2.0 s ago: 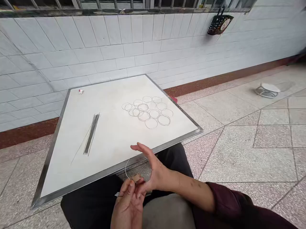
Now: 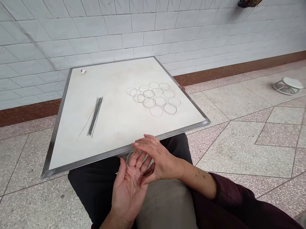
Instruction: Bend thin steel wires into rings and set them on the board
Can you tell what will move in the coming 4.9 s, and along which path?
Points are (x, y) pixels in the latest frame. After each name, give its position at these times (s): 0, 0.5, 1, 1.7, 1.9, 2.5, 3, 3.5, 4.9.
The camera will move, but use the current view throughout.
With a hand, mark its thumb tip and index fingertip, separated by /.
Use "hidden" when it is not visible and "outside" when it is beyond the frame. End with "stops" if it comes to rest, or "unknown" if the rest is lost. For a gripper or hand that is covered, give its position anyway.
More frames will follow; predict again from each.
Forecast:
thin steel wire ring: (141, 163) (144, 154) (144, 153) (143, 155) (139, 155) (140, 157) (141, 158) (145, 161) (151, 175)
left hand: (124, 155)/(138, 145) (129, 159)/(140, 151) (136, 161)/(141, 156) (135, 163)/(137, 161) (132, 163)/(134, 162) (129, 163)/(130, 167) (131, 164)/(131, 165) (135, 166)/(135, 168) (146, 170)/(150, 178)
right hand: (140, 186)/(134, 146) (139, 176)/(142, 136) (138, 174)/(142, 136) (145, 185)/(145, 134) (154, 145)/(147, 132) (148, 146)/(148, 150) (148, 148)/(148, 149) (150, 149)/(155, 153) (147, 167)/(143, 174)

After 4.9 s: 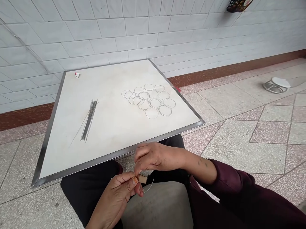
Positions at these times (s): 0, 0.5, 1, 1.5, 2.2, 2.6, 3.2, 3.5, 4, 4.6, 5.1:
thin steel wire ring: (144, 180) (145, 182) (151, 179) (153, 179) (148, 177) (145, 172) (147, 171) (145, 167) (143, 165) (136, 161) (132, 159)
left hand: (139, 175)/(143, 184) (142, 178)/(147, 186) (142, 172)/(147, 177) (143, 170)/(147, 174) (137, 171)/(136, 175) (134, 170)/(133, 175) (137, 171)/(136, 175) (134, 169)/(133, 169) (132, 169)/(132, 170) (127, 168)/(128, 167) (123, 168)/(123, 167)
right hand: (140, 172)/(136, 180) (141, 178)/(139, 184) (146, 174)/(145, 175) (144, 173)/(142, 173) (141, 167)/(138, 166) (139, 168)/(134, 160) (139, 162)/(136, 160) (140, 162)/(134, 150) (137, 158)/(135, 148) (141, 146)/(136, 145) (141, 146)/(134, 143)

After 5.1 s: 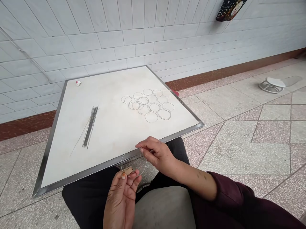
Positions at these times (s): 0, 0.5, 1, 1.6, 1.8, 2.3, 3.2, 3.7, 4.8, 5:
thin steel wire ring: (134, 164) (128, 160) (128, 158) (128, 157) (129, 155) (128, 155) (129, 157) (132, 158) (131, 157) (131, 160)
left hand: (125, 173)/(126, 172) (121, 171)/(122, 171) (122, 169)/(124, 168) (124, 168)/(125, 168) (126, 167)/(126, 167) (125, 168)/(124, 166) (124, 169)/(123, 167) (125, 169)/(126, 165) (125, 168)/(127, 160) (125, 167)/(126, 162)
right hand: (142, 150)/(136, 148) (134, 179)/(135, 171) (132, 173)/(130, 173) (133, 169)/(134, 169) (134, 167)/(136, 167) (135, 165)/(132, 169) (137, 166)/(136, 164) (140, 153)/(138, 153) (138, 153)/(137, 152) (137, 157)/(136, 154)

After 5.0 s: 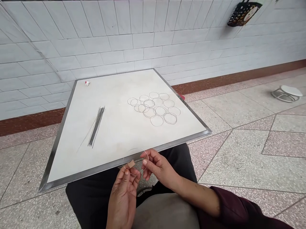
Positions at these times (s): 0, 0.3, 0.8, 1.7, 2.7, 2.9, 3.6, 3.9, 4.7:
thin steel wire ring: (136, 163) (142, 170) (147, 185) (147, 187) (150, 183) (150, 183) (153, 183) (152, 182) (150, 180)
left hand: (129, 169)/(130, 164) (131, 174)/(134, 171) (136, 179)/(139, 185) (141, 181)/(143, 190) (141, 178)/(144, 180) (143, 180)/(145, 179) (142, 177)/(142, 180) (143, 178)/(142, 182) (139, 177)/(138, 180)
right hand: (143, 160)/(141, 157) (144, 161)/(139, 154) (141, 173)/(138, 175) (142, 178)/(136, 180) (146, 174)/(141, 180) (146, 175)/(143, 181) (143, 174)/(141, 172) (142, 176)/(141, 173) (142, 168)/(142, 169)

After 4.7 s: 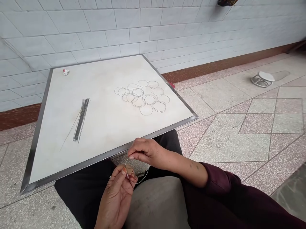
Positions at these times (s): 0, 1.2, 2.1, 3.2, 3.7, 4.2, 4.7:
thin steel wire ring: (137, 169) (130, 161) (126, 159) (128, 161) (131, 163) (132, 161) (132, 159)
left hand: (126, 168)/(126, 171) (120, 168)/(118, 173) (117, 164)/(114, 167) (119, 165)/(114, 167) (123, 167)/(119, 169) (122, 166)/(119, 166) (123, 166)/(121, 166)
right hand: (129, 158)/(129, 159) (136, 144)/(136, 153) (134, 145)/(136, 150) (135, 145)/(136, 151) (135, 148)/(133, 154) (135, 192)/(133, 135) (132, 190)/(133, 136)

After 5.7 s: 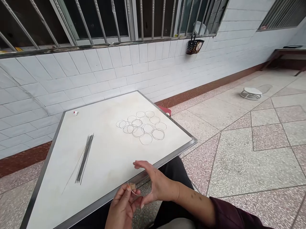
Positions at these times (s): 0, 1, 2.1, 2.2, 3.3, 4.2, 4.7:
thin steel wire ring: (140, 182) (143, 142) (147, 141) stops
right hand: (142, 212)/(136, 164) (154, 148)/(151, 145) (154, 149)/(151, 147) (154, 149)/(150, 147) (139, 154)/(135, 150) (92, 165)/(89, 171) (86, 164)/(83, 169)

